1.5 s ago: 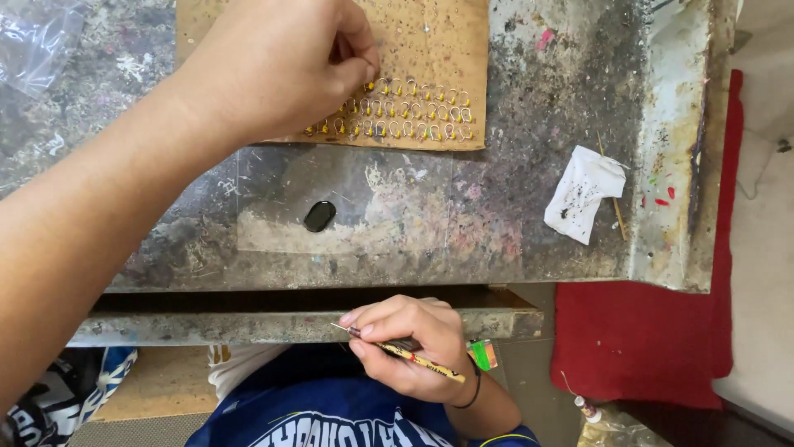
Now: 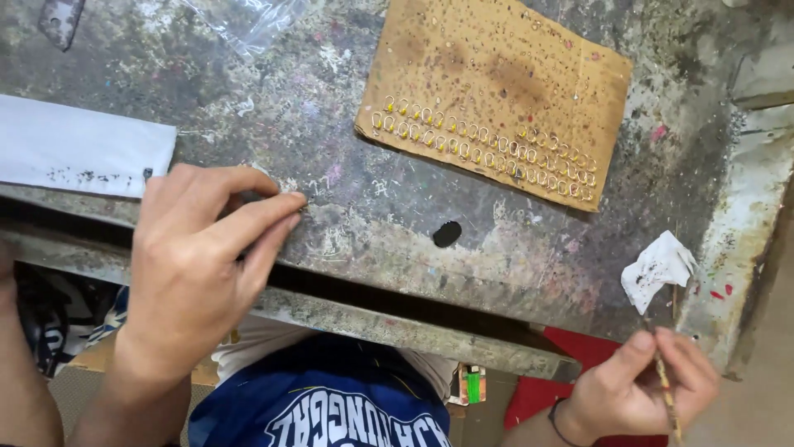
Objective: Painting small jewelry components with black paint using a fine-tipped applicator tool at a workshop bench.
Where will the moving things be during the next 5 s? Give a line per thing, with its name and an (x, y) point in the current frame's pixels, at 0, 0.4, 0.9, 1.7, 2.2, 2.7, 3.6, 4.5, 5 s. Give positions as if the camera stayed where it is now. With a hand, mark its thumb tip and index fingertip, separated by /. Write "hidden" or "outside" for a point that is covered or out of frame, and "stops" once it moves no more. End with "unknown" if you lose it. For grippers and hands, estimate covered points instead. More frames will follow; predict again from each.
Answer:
fine-tipped applicator with yellow patterned handle: (663, 376) (581, 351) (534, 280) (534, 277) (544, 284) (557, 299) (462, 352) stops
small hoop earring with yellow charm: (300, 201) (300, 201) (300, 201) (300, 201) (300, 201) (338, 239) (399, 299) stops
left hand: (300, 210)/(297, 197) (338, 207)/(335, 213) (335, 206)/(329, 215) (347, 221)/(343, 208) (316, 223)/(313, 192) (342, 271)/(343, 272) (390, 301)/(391, 306) stops
right hand: (652, 336)/(665, 341) (551, 317)/(564, 314) (500, 251)/(504, 256) (500, 249)/(502, 252) (511, 254)/(515, 257) (528, 268)/(534, 269) (422, 324)/(441, 333) (416, 320)/(436, 328) (417, 321)/(436, 327)

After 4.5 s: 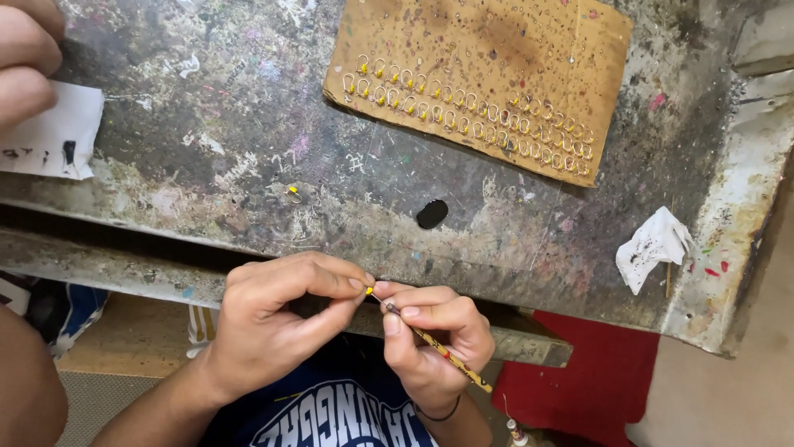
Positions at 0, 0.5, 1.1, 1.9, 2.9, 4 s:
fine-tipped applicator with yellow patterned handle: (435, 345) (435, 344) (433, 343) (432, 342) (522, 274) (440, 339)
right hand: (389, 313)/(409, 321) (390, 313)/(410, 320) (389, 312)/(410, 321) (388, 312)/(408, 319) (481, 238)/(485, 244) (396, 312)/(420, 320)

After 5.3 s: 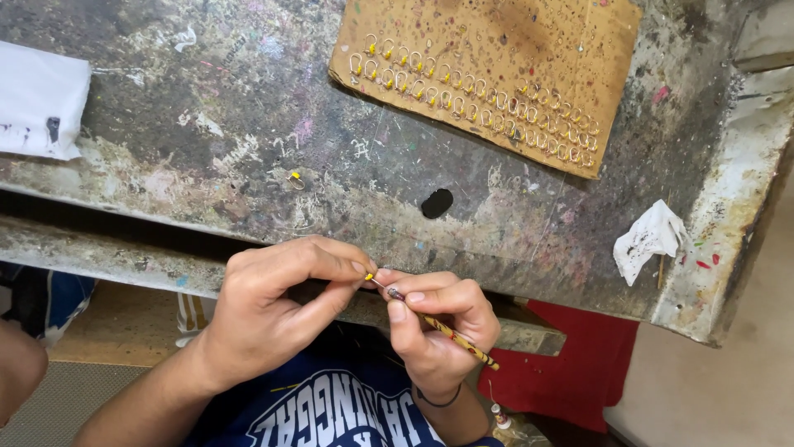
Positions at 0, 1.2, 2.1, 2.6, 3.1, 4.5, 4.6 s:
fine-tipped applicator with yellow patterned handle: (440, 327) (543, 313) (523, 272) (436, 335) stops
right hand: (394, 298)/(417, 307) (499, 272)/(508, 271) (485, 241)/(493, 243) (394, 314)/(415, 318) stops

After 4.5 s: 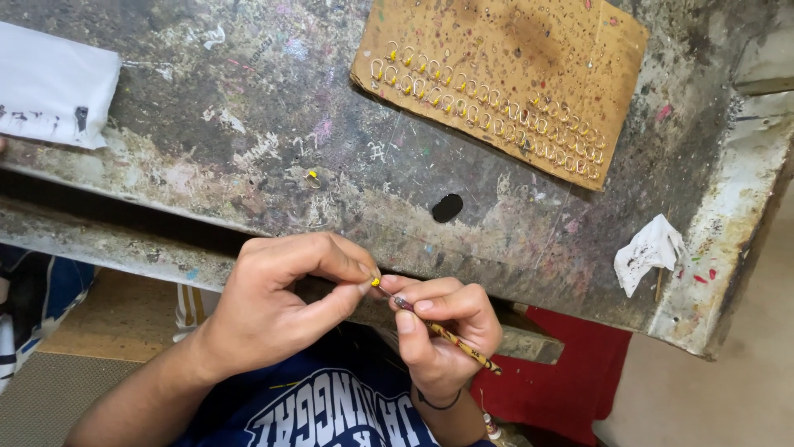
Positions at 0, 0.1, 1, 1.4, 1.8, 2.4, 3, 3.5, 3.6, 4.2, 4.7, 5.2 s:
fine-tipped applicator with yellow patterned handle: (443, 332) (443, 331) (442, 329) (441, 329) (441, 330) (441, 330) (484, 360) (641, 317) (648, 320) (591, 368) stops
small hoop earring with yellow charm: (376, 282) (375, 281) (375, 281) (374, 281) (374, 282) (374, 281) (376, 282) (431, 286) (491, 239) (529, 100) stops
left hand: (364, 281)/(360, 286) (364, 281)/(360, 286) (365, 280)/(358, 285) (363, 281)/(359, 284) (365, 280)/(358, 285) (364, 280)/(358, 284) (365, 279)/(363, 289) (418, 283)/(423, 286) (474, 236)/(485, 239) (515, 72)/(501, 86) (510, 70)/(502, 89) (492, 39)/(496, 39)
right hand: (403, 308)/(424, 314) (403, 309)/(423, 314) (403, 309)/(423, 311) (402, 306)/(422, 312) (403, 308)/(423, 312) (402, 307)/(422, 312) (454, 330)/(478, 332) (637, 281)/(646, 290) (641, 285)/(648, 291) (570, 335)/(576, 334) (570, 333)/(574, 333) (574, 331)/(581, 333)

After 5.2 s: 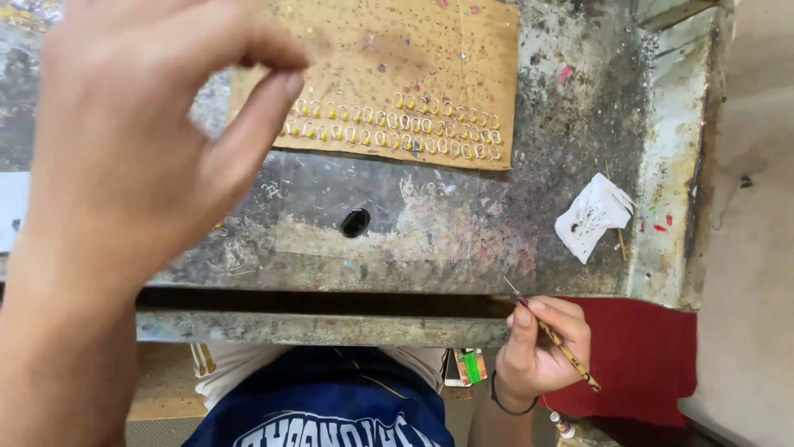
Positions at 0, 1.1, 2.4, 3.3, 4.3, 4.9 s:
fine-tipped applicator with yellow patterned handle: (555, 338) (427, 257) (364, 348) (359, 338) (359, 339) (425, 327)
small hoop earring with yellow charm: (218, 227) (284, 310) (299, 301) stops
left hand: (294, 74)/(292, 73) (277, 323)/(271, 326) (279, 305)/(273, 315) (281, 302)/(270, 313) (281, 304)/(270, 312) (275, 305)/(269, 313)
right hand: (526, 309)/(538, 309) (399, 237)/(397, 239) (325, 328)/(343, 333) (316, 319)/(334, 324) (316, 322)/(333, 323) (378, 295)/(391, 296)

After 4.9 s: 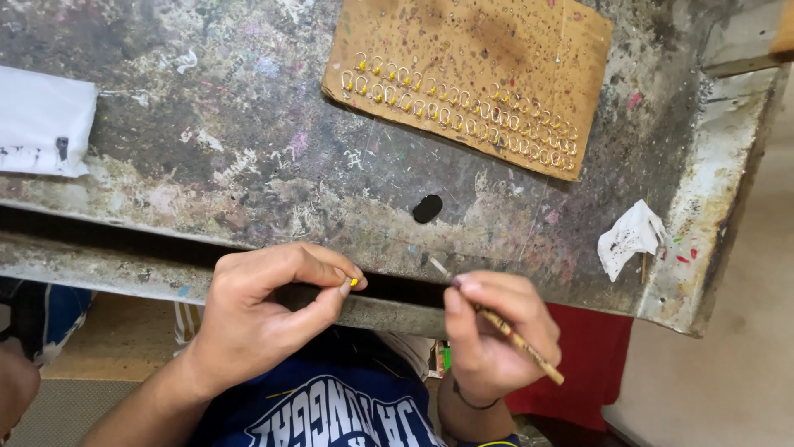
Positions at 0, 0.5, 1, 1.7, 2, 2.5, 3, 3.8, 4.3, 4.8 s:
fine-tipped applicator with yellow patterned handle: (501, 325) (504, 263) (495, 343) (427, 326) (426, 325) (425, 324) (424, 325) (507, 264) (502, 262) (443, 351)
right hand: (451, 287)/(465, 290) (466, 229)/(469, 231) (453, 306)/(463, 303) (380, 304)/(400, 310) (380, 303)/(400, 310) (379, 301)/(399, 309) (379, 302)/(401, 308) (474, 233)/(476, 236) (468, 229)/(469, 231) (419, 335)/(432, 331)

